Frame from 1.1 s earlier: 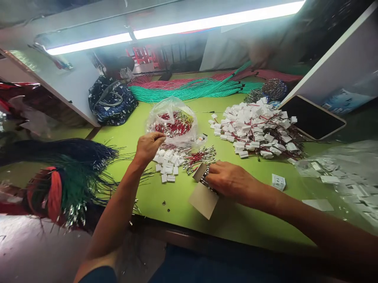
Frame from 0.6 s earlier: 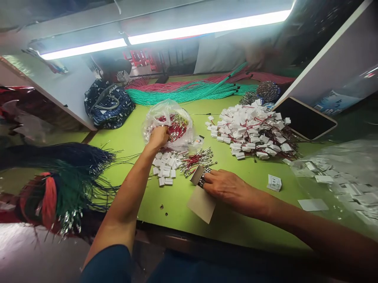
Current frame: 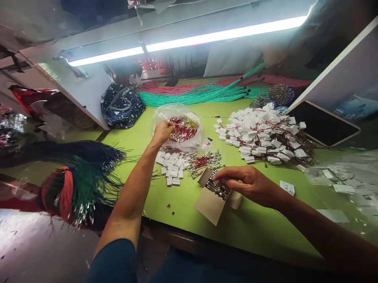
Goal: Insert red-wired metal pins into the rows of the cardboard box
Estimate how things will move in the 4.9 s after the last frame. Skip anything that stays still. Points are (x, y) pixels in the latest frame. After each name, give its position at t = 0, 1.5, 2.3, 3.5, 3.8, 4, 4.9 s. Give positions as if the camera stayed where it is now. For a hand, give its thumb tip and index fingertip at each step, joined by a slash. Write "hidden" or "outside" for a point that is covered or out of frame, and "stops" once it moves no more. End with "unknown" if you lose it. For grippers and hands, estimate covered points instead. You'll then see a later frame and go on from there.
short red wire with metal ends: (174, 126) (195, 165) (198, 164) (200, 167) (200, 168) (201, 168) (207, 158)
left hand: (173, 127)/(175, 128) (191, 159)/(184, 158) (195, 162)/(188, 161) (199, 166)/(195, 166) (200, 168)/(194, 167) (201, 170)/(196, 169) (185, 157)/(183, 155)
right hand: (224, 182)/(214, 184) (206, 168)/(203, 167) (206, 164)/(204, 165) (205, 170)/(204, 170) (205, 172)/(205, 173) (205, 173)/(204, 174) (215, 158)/(214, 162)

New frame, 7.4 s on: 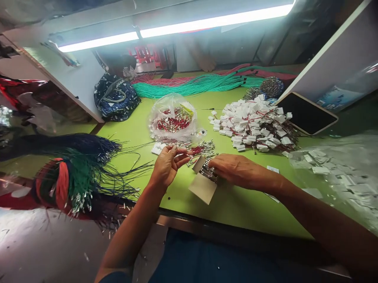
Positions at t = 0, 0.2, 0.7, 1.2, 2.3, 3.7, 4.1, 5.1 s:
short red wire with metal ends: (180, 151) (188, 153) (191, 157) (193, 158) (193, 160) (197, 161) (201, 150) hidden
left hand: (179, 144)/(175, 147) (187, 151)/(183, 149) (189, 155)/(187, 153) (199, 160)/(196, 159) (192, 159)/(187, 157) (196, 161)/(195, 162) (183, 156)/(181, 152) (176, 128)/(177, 129)
right hand: (213, 169)/(215, 173) (217, 172)/(220, 176) (214, 171)/(213, 175) (202, 156)/(203, 158) (199, 163)/(196, 165) (203, 164)/(201, 166) (207, 152)/(204, 154) (208, 170)/(208, 176)

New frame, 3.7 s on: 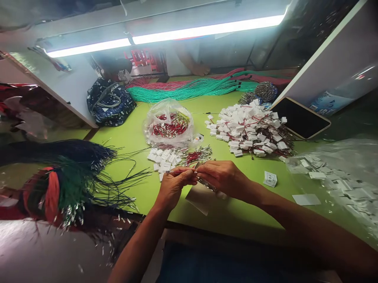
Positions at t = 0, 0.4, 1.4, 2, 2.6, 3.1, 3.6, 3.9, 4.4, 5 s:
short red wire with metal ends: (194, 170) (198, 158) hidden hidden hidden hidden hidden hidden hidden hidden
short red wire with metal ends: hidden hidden hidden (165, 121) (171, 141) (169, 157) (173, 162) (176, 163) (178, 168) (173, 174)
left hand: (193, 170)/(192, 171) (180, 165)/(178, 160) (173, 133)/(173, 134) (167, 123)/(169, 124) (165, 146)/(164, 143) (167, 158)/(164, 159) (172, 162)/(166, 162) (175, 163)/(171, 165) (175, 164)/(171, 165) (169, 161)/(165, 156)
right hand: (200, 173)/(198, 175) (204, 160)/(201, 162) (206, 178)/(206, 183) (203, 179)/(204, 182) (201, 181)/(206, 185) (202, 175)/(206, 180) (200, 173)/(202, 176) (194, 173)/(197, 178) (194, 175)/(194, 180) (198, 171)/(199, 178)

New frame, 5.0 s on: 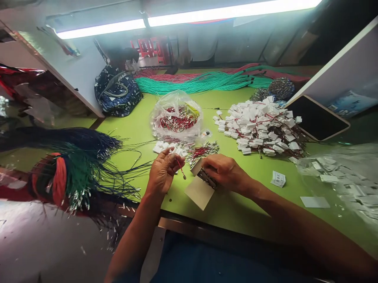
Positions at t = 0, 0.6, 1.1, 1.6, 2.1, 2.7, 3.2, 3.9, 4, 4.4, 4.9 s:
short red wire with metal ends: (180, 167) (187, 159) (197, 165) (199, 167) (199, 167) (209, 148) hidden hidden hidden hidden hidden
short red wire with metal ends: hidden hidden hidden hidden hidden hidden hidden hidden hidden (174, 123) (195, 159)
left hand: (177, 153)/(172, 149) (190, 162)/(192, 157) (197, 170)/(203, 165) (198, 170)/(202, 169) (197, 172)/(203, 170) (185, 161)/(188, 154) (176, 138)/(177, 137) (178, 129)/(177, 131) (177, 130)/(177, 131) (177, 124)/(177, 126) (192, 165)/(195, 164)
right hand: (205, 166)/(206, 172) (210, 167)/(208, 170) (204, 165)/(202, 166) (204, 168)/(203, 172) (203, 170)/(203, 174) (216, 145)/(214, 146) (204, 168)/(208, 172) (201, 170)/(202, 177) (202, 169)/(203, 177) (213, 165)/(208, 167) (205, 158)/(198, 153)

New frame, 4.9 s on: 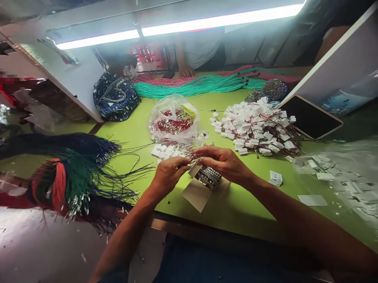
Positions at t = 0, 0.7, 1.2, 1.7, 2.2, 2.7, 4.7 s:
short red wire with metal ends: (192, 161) (198, 160) (197, 165) (196, 166) (196, 166) (205, 146) hidden
left hand: (189, 167)/(192, 166) (196, 166)/(202, 162) (195, 167)/(199, 167) (194, 170)/(196, 170) (194, 168)/(196, 167) (169, 152)/(171, 148) (194, 156)/(191, 156)
right hand: (201, 159)/(194, 155) (204, 161)/(201, 161) (203, 164)/(200, 167) (202, 166)/(202, 170) (199, 165)/(197, 168) (211, 146)/(208, 143) unknown

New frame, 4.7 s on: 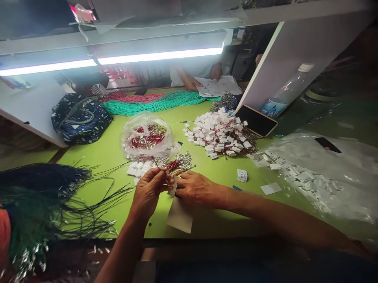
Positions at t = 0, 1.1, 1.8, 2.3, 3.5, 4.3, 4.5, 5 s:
short red wire with metal ends: (161, 168) (169, 178) (167, 177) (167, 178) (171, 176) hidden hidden hidden
left hand: (165, 172)/(164, 171) (169, 178)/(165, 179) (164, 175)/(159, 174) (165, 176)/(161, 177) (164, 175)/(165, 175) (143, 149)/(146, 149) (147, 146)/(147, 148) (150, 138)/(150, 142)

